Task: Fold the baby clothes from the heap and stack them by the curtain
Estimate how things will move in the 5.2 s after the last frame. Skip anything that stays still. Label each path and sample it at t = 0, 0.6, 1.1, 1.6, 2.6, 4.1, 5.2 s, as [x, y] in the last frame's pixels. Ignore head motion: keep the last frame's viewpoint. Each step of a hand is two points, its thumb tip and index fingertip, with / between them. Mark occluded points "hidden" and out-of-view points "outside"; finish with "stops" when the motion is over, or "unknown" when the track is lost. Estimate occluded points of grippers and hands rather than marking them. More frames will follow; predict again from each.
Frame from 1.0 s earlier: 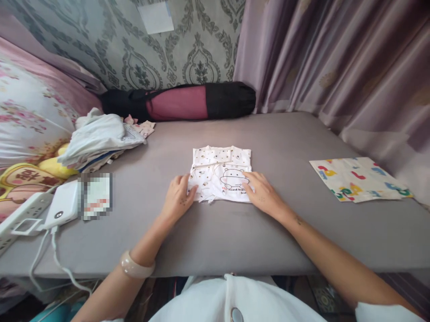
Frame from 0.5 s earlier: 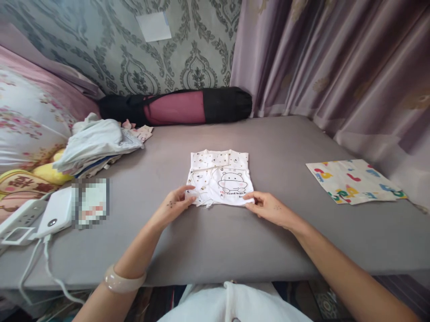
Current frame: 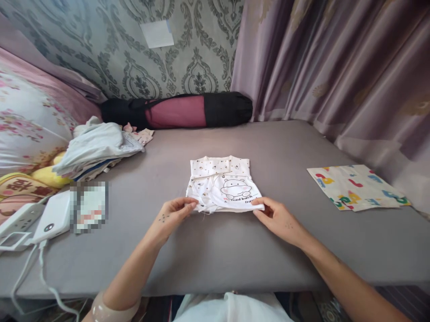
white dotted baby shirt: [222, 185] [221, 173] [220, 168] stops
left hand: [198, 203]/[199, 203] [195, 183]/[198, 176] [202, 164]/[201, 161] [207, 164]/[196, 158] [217, 168]/[215, 161] [208, 165]/[205, 156] [217, 168]/[217, 162]
right hand: [254, 210]/[251, 205] [250, 193]/[247, 177] [240, 173]/[240, 159] [234, 173]/[242, 155] [221, 169]/[219, 160] [229, 165]/[231, 155] [221, 170]/[219, 161]

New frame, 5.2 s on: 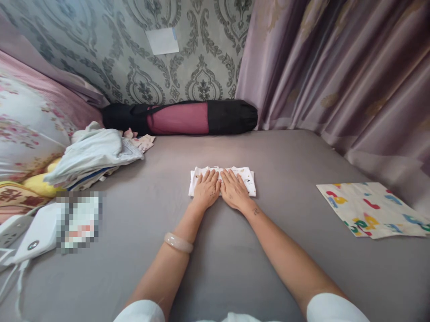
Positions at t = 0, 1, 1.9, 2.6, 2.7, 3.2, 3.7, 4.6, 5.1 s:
left hand: [219, 181]/[219, 173] [210, 180]/[205, 172] [201, 179]/[199, 171] [168, 172]/[174, 172] stops
right hand: [223, 183]/[221, 172] [230, 181]/[235, 171] [242, 178]/[248, 169] [232, 178]/[236, 169] [232, 178]/[236, 169] [221, 179]/[224, 170] [211, 180]/[214, 170] [199, 181]/[204, 170] [187, 181]/[196, 170]

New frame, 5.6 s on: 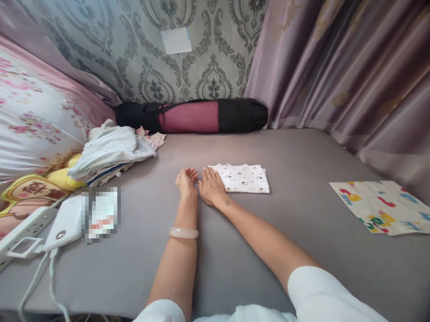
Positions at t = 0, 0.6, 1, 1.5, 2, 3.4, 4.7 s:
left hand: [183, 169]/[188, 169] [199, 162]/[203, 165] [216, 169]/[217, 165] [226, 178]/[227, 172] [231, 181]/[232, 177] [215, 172]/[214, 168] [209, 179]/[217, 177]
right hand: [199, 181]/[204, 169] [212, 180]/[213, 170] [220, 177]/[219, 168] [228, 176]/[229, 168] [234, 176]/[239, 167] [256, 174]/[251, 169] [272, 179]/[262, 178]

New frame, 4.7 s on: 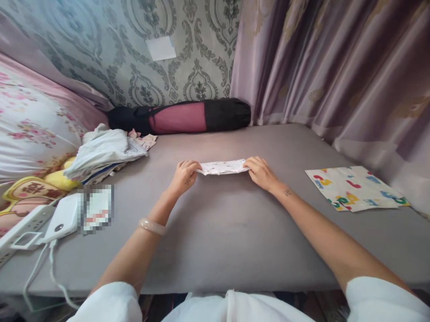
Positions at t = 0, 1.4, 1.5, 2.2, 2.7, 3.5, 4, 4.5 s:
left hand: [194, 172]/[203, 170] [212, 165]/[214, 160] [204, 162]/[207, 158] [176, 162]/[181, 159] [171, 164]/[177, 161] [166, 165]/[172, 162] [184, 157]/[188, 157] [204, 165]/[206, 159]
right hand: [252, 169]/[243, 169] [219, 172]/[218, 164] [215, 170]/[216, 162] [202, 172]/[204, 162] [196, 171]/[200, 161] unknown

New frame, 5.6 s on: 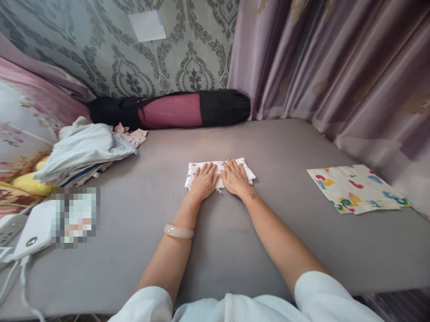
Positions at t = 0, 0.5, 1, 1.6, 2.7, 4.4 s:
left hand: [220, 175]/[219, 167] [220, 176]/[220, 168] [211, 171]/[206, 164] [201, 171]/[195, 164] [213, 172]/[214, 163] unknown
right hand: [223, 171]/[223, 163] [227, 170]/[229, 162] [233, 168]/[240, 159] [239, 166]/[246, 159] [218, 173]/[216, 164] [242, 168]/[242, 171]

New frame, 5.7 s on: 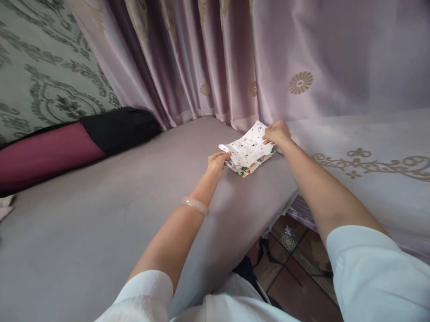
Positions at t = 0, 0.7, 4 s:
left hand: [232, 153]/[229, 156] [233, 161]/[230, 164] outside
right hand: [263, 130]/[263, 135] [263, 138]/[263, 140] [176, 203]/[178, 187]

